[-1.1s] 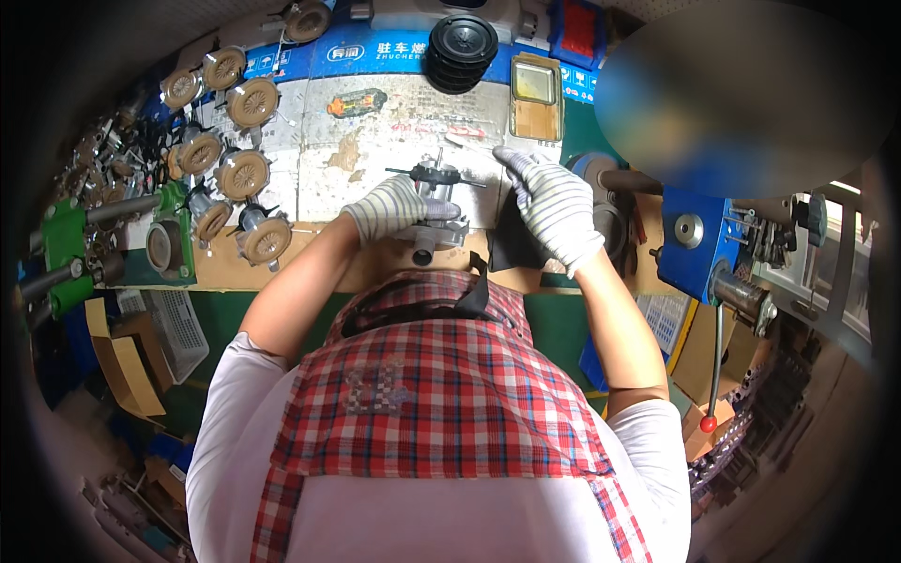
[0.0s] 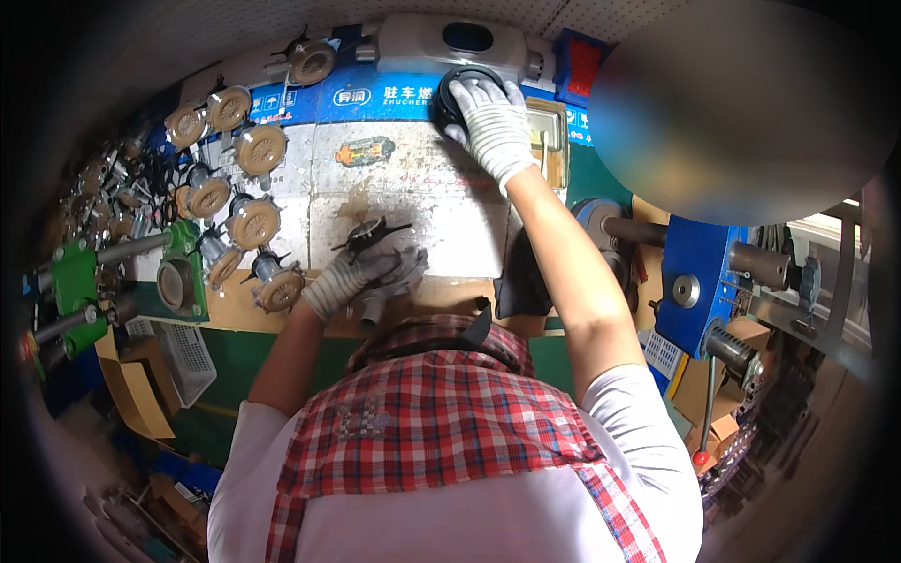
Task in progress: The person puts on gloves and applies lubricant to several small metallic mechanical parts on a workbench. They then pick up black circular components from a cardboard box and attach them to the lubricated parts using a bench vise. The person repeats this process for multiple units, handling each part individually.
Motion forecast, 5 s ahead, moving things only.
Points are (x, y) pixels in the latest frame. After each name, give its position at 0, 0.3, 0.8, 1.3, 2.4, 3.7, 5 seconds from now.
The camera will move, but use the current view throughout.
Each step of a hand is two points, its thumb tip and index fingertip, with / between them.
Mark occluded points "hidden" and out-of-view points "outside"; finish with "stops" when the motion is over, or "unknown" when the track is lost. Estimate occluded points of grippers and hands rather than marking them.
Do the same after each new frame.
metal blower motor assembly with tan impeller: (384, 265) (397, 240) (495, 293) (556, 327) (603, 288) (607, 282) (579, 310)
black round plastic fan cap: (466, 91) (471, 124) (522, 325) (604, 296) hidden hidden (601, 365)
press lever with red knob: (708, 404) (708, 404) (708, 404) (708, 404) (708, 404) (646, 295) (710, 409)
left hand: (391, 260)/(395, 237) (410, 256)/(383, 204) (487, 268)/(473, 229) (582, 327)/(566, 303) (618, 291)/(619, 243) (603, 283)/(595, 240) (577, 354)/(557, 312)
right hand: (452, 120)/(456, 80) (498, 116)/(500, 82) (534, 324)/(548, 271) (584, 277)/(586, 254) (654, 280)/(649, 278) (627, 305)/(632, 299) (589, 355)/(593, 310)

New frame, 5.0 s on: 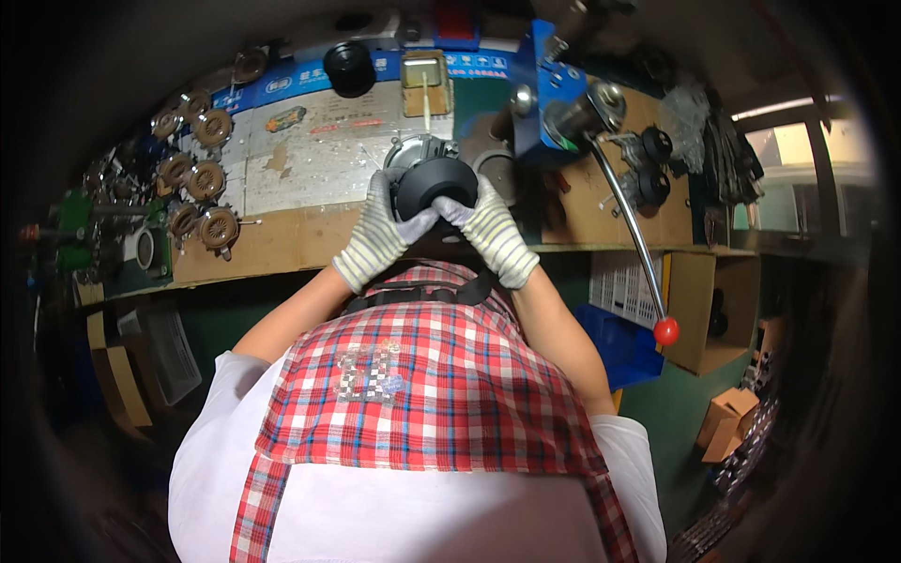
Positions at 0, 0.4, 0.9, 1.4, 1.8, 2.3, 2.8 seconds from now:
metal blower motor assembly with tan impeller: (420, 159) (381, 162) (360, 163) (377, 170) (383, 173) (372, 172) (351, 180)
black round plastic fan cap: (436, 190) (392, 224) (378, 218) (399, 220) (404, 226) (379, 220) hidden
left hand: (430, 206)/(406, 174) (350, 182)/(364, 191) (373, 181)/(380, 153) (388, 187)/(393, 156) (398, 193)/(403, 158) (384, 192)/(373, 181) (323, 164)/(352, 160)
right hand: (435, 197)/(454, 173) (398, 227)/(406, 182) (397, 218)/(369, 202) (409, 233)/(452, 165) (487, 188)/(512, 165) (413, 146)/(398, 168) (383, 143)/(367, 163)

